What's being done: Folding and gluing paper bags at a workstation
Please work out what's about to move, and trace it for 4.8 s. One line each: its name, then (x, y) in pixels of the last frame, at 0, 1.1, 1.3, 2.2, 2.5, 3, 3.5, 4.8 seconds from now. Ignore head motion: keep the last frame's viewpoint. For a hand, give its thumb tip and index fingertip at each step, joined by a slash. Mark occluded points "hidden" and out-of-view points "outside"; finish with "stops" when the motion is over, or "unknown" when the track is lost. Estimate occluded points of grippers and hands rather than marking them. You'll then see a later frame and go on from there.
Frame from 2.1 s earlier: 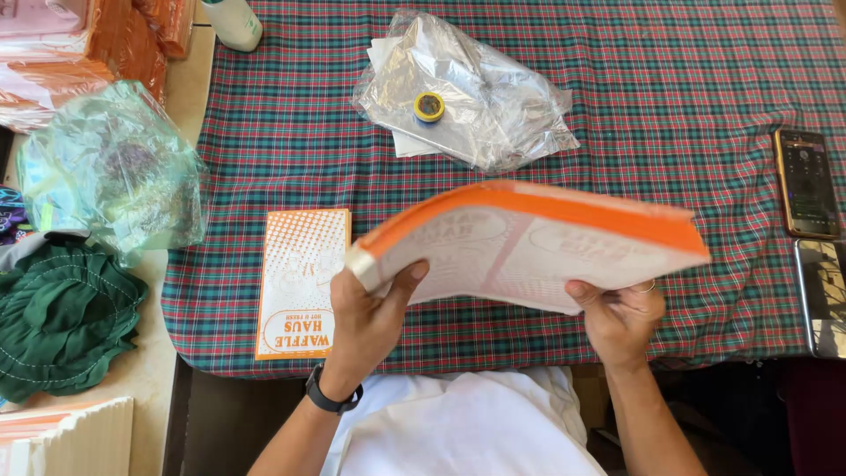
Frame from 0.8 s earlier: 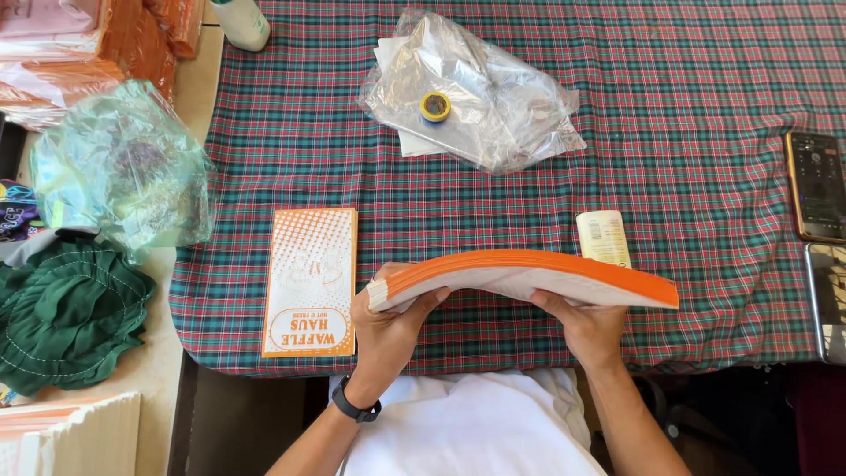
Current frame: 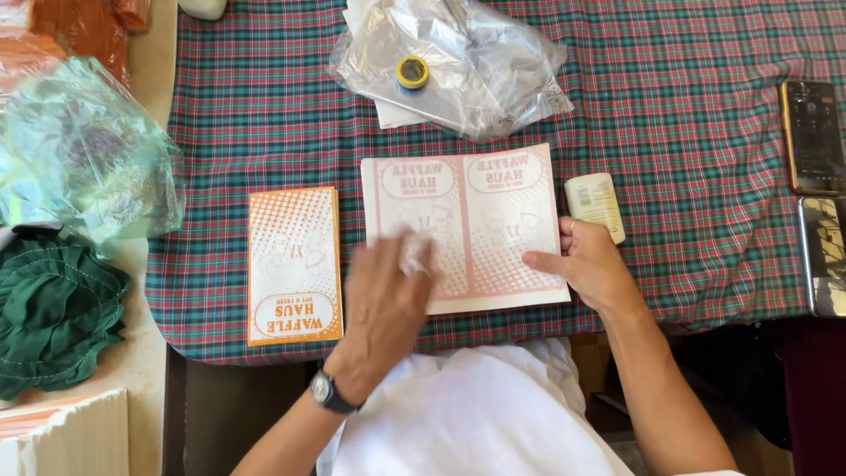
left hand: (437, 267)/(431, 240) (424, 321)/(414, 281) (397, 323)/(390, 287) (396, 321)/(375, 275) (397, 320)/(383, 286) (404, 319)/(389, 297) (406, 317)/(388, 296) (411, 316)/(386, 301)
right hand: (514, 260)/(527, 233) (503, 307)/(497, 295) (501, 307)/(501, 293) (540, 312)/(550, 276) (542, 310)/(553, 274) (540, 312)/(552, 280) (519, 308)/(541, 269) (477, 301)/(476, 289)

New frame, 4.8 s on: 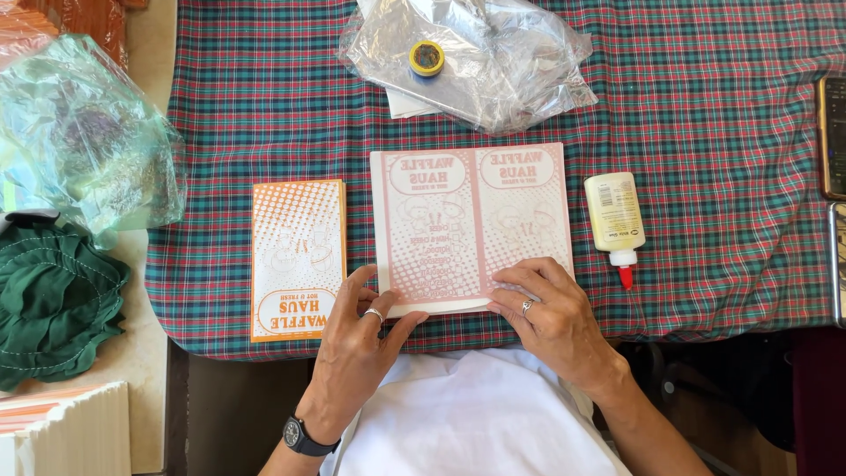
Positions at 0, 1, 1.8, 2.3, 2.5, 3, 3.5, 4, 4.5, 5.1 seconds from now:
left hand: (419, 315)/(393, 298) (417, 315)/(394, 300) (411, 306)/(391, 301) (389, 305)/(387, 292) (391, 298)/(383, 293) (395, 297)/(383, 295) (406, 318)/(387, 299) (404, 319)/(385, 298) (403, 317)/(385, 295) (400, 319)/(378, 286)
right hand: (489, 302)/(488, 289) (477, 309)/(489, 292) (475, 302)/(488, 292) (477, 293)/(485, 290) (477, 291)/(485, 288) (470, 303)/(478, 296) (475, 299)/(482, 302) (477, 303)/(481, 301) stops

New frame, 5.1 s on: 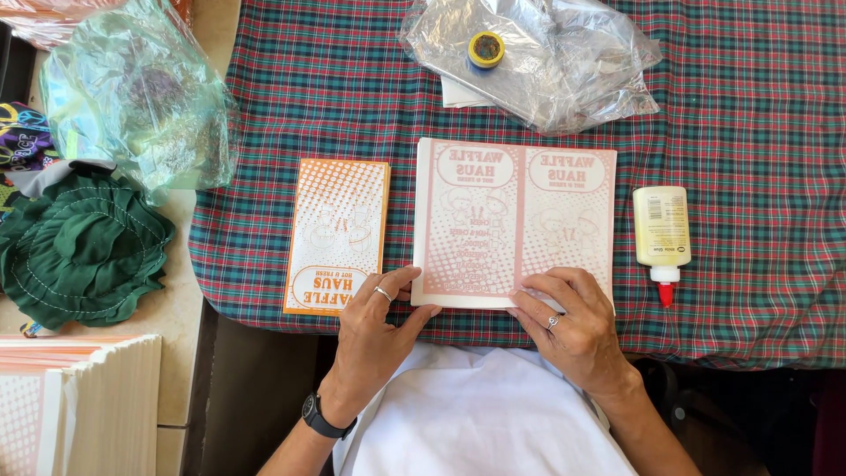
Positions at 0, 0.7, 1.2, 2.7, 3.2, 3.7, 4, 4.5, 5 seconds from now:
printed Waffle Haus paper sheet: (518, 223) (518, 223) (520, 223) (530, 254) (535, 249) (549, 283) (541, 270) (534, 249) (530, 261)
left hand: (434, 307)/(416, 272) (437, 298)/(428, 289) (433, 297)/(429, 286) (425, 279)/(412, 292) (417, 278)/(419, 285) (441, 325)/(462, 304) (455, 325)/(472, 308) (510, 356)/(527, 286) (511, 360)/(536, 287)
right hand: (511, 301)/(514, 294) (511, 296)/(516, 292) (512, 295)/(517, 294) (523, 282)/(532, 281) (524, 284)/(532, 281) (563, 294)/(552, 258) (560, 289)/(549, 261) (569, 292)/(579, 288) (578, 291)/(587, 279)

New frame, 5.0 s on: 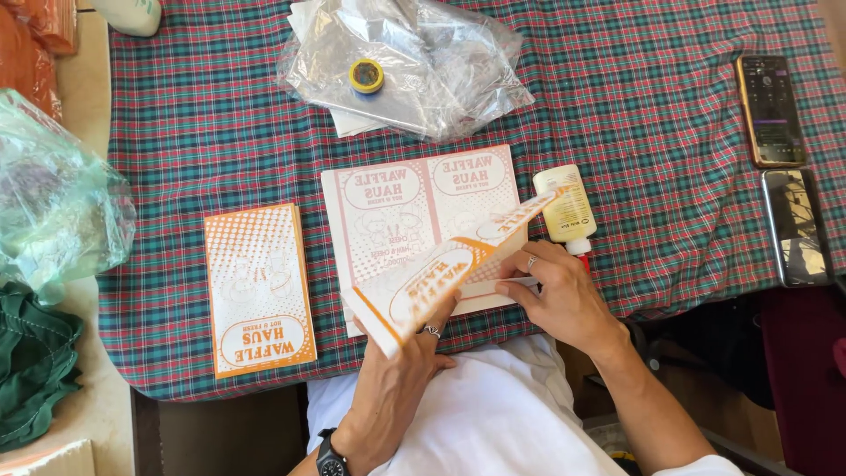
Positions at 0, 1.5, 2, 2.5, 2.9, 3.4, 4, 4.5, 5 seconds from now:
printed Waffle Haus paper sheet: (449, 267) (446, 249) (450, 263) (440, 250) (443, 255) (459, 272) (432, 254) (450, 270) (451, 268)
small round yellow and blue container: (366, 77) (360, 71) (550, 286) (527, 288) (519, 290) (463, 299) (399, 308) (362, 311) (319, 314)
left hand: (456, 366)/(458, 291) (438, 351)/(447, 290) (404, 337)/(406, 296) (419, 337)/(449, 285) (412, 346)/(431, 299) (429, 357)/(395, 344) (422, 359)/(387, 296) (387, 329)/(389, 333) (330, 327)/(314, 315)
right hand: (498, 285)/(504, 272) (365, 89)/(356, 73) (537, 304)/(542, 270) (513, 302)/(516, 275) (506, 303)/(508, 279) (470, 308)/(467, 302) (394, 331)/(402, 285) (450, 318)/(443, 314) (440, 317)/(435, 310)

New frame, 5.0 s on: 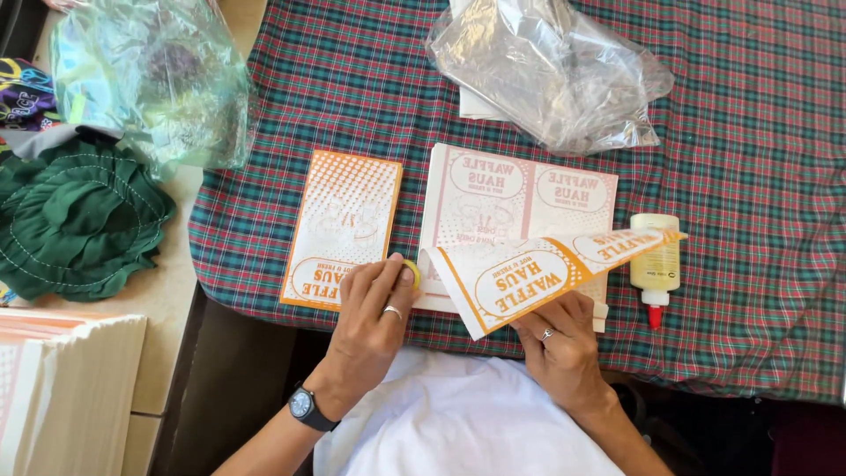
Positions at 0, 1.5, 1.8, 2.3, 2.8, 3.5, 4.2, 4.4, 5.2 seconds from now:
printed Waffle Haus paper sheet: (539, 275) (555, 278) (545, 279) (547, 243) (536, 232) (509, 227) (516, 209) (522, 213) (522, 218)
small round yellow and blue container: (408, 275) (377, 254) stops
left hand: (416, 291)/(409, 273) (453, 313)/(458, 302) (441, 294)/(433, 304) (454, 282)/(445, 299) (447, 339)/(474, 231) (464, 314)/(475, 286) (511, 301)/(494, 333) (510, 306)/(497, 334) (544, 312)/(543, 312)
right hand: (513, 318)/(510, 310) (526, 320)/(528, 330) (517, 316)/(514, 310) (507, 283)/(502, 296) (560, 282)/(546, 285) (579, 274)/(573, 264) (582, 307)/(592, 297) (582, 306)/(585, 304) (576, 311)/(575, 319)

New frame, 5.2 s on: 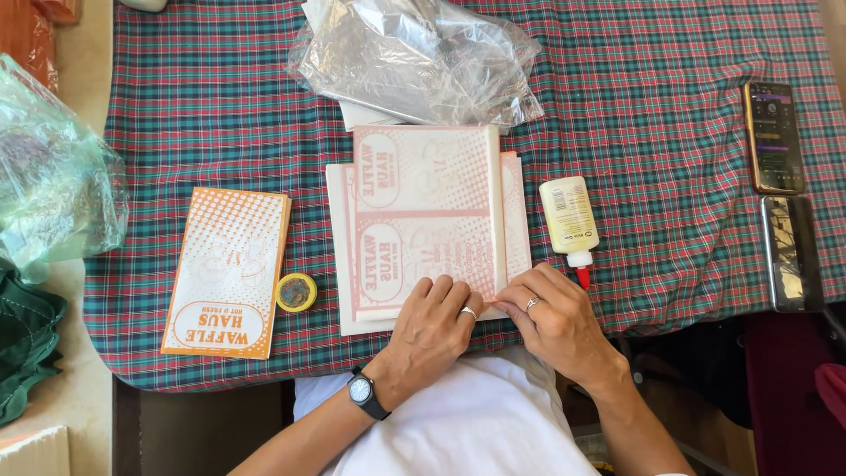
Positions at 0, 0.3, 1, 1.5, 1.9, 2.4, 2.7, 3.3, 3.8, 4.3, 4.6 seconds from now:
left hand: (472, 305)/(472, 304) (473, 302)/(473, 302) (488, 290)/(471, 294) (484, 292)/(470, 296) (482, 290)/(471, 296) (484, 285)/(476, 273) (455, 309)/(435, 292) (418, 297)/(396, 307) (377, 299)/(361, 318) (371, 301)/(361, 312) (366, 302)/(360, 310)
right hand: (497, 298)/(499, 305) (503, 297)/(501, 299) (509, 289)/(509, 294) (504, 287)/(511, 296) (503, 287)/(513, 295) (525, 313)/(505, 310) (498, 325)/(485, 302) (464, 341)/(460, 304) stops

